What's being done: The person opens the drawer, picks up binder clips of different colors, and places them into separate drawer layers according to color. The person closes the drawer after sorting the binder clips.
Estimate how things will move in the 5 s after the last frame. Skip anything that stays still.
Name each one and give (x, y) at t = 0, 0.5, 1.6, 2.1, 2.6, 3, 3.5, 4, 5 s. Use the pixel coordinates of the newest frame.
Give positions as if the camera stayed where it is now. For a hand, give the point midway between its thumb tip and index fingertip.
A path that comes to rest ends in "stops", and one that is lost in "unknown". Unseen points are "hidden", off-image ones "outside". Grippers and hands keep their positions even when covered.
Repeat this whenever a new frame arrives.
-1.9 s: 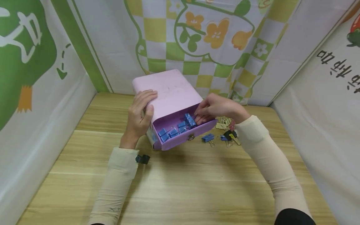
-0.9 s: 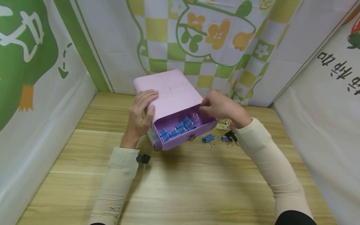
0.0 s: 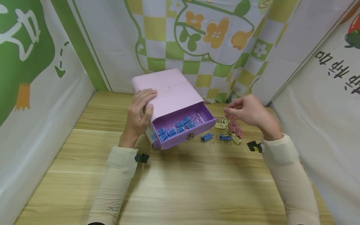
blue binder clip: (207, 137) (207, 137) (201, 143) (202, 143) (209, 134) (216, 120) (216, 106) (206, 109) (192, 119)
right hand: (218, 112) (214, 131) (200, 139) (201, 138) (209, 128) (214, 117) (216, 104) (204, 105) (197, 106)

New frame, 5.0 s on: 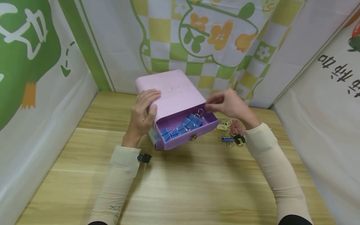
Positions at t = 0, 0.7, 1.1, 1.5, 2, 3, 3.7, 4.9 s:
blue binder clip: (228, 139) (228, 139) (228, 139) (228, 139) (227, 138) (227, 136) (229, 120) (204, 112)
right hand: (200, 107) (223, 122) (227, 138) (228, 143) (226, 141) (227, 130) (232, 113) (205, 101)

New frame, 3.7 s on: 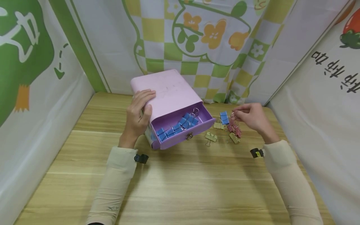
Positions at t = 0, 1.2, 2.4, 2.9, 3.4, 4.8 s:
blue binder clip: (224, 118) (199, 111) (172, 122) stops
right hand: (227, 112) (200, 100) (173, 114) (190, 103) (214, 104) (194, 120)

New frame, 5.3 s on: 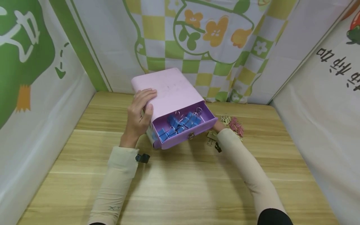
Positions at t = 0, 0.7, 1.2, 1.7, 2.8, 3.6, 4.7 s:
purple top drawer: (184, 128) (184, 128) (184, 128) (184, 128) (184, 128) (184, 128) (182, 119)
blue binder clip: hidden hidden (212, 103) (208, 110) (203, 118) (203, 118) hidden

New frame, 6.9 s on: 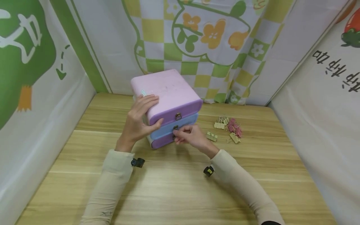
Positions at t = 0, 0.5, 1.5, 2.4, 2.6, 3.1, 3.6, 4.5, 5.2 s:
light blue drawer: (174, 128) (175, 131) (178, 137) stops
yellow binder clip: (212, 136) (212, 136) (212, 136) (211, 137) (211, 137) (211, 142) (216, 128) (197, 125) (171, 141)
left hand: (156, 110) (155, 109) (151, 106) (146, 101) stops
right hand: (170, 133) (174, 140) (188, 156) (205, 136) (206, 136) (213, 135) (219, 124) (201, 117) (173, 132)

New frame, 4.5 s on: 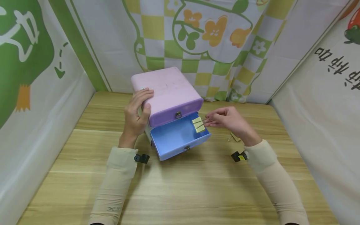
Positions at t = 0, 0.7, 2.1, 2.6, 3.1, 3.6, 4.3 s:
yellow binder clip: (199, 124) (173, 140) (165, 145) stops
yellow binder clip: (236, 137) (236, 137) (236, 137) (236, 137) (235, 137) (235, 137) (228, 139)
right hand: (202, 116) (174, 131) (197, 122) (220, 126) (228, 133) (233, 134) (227, 136)

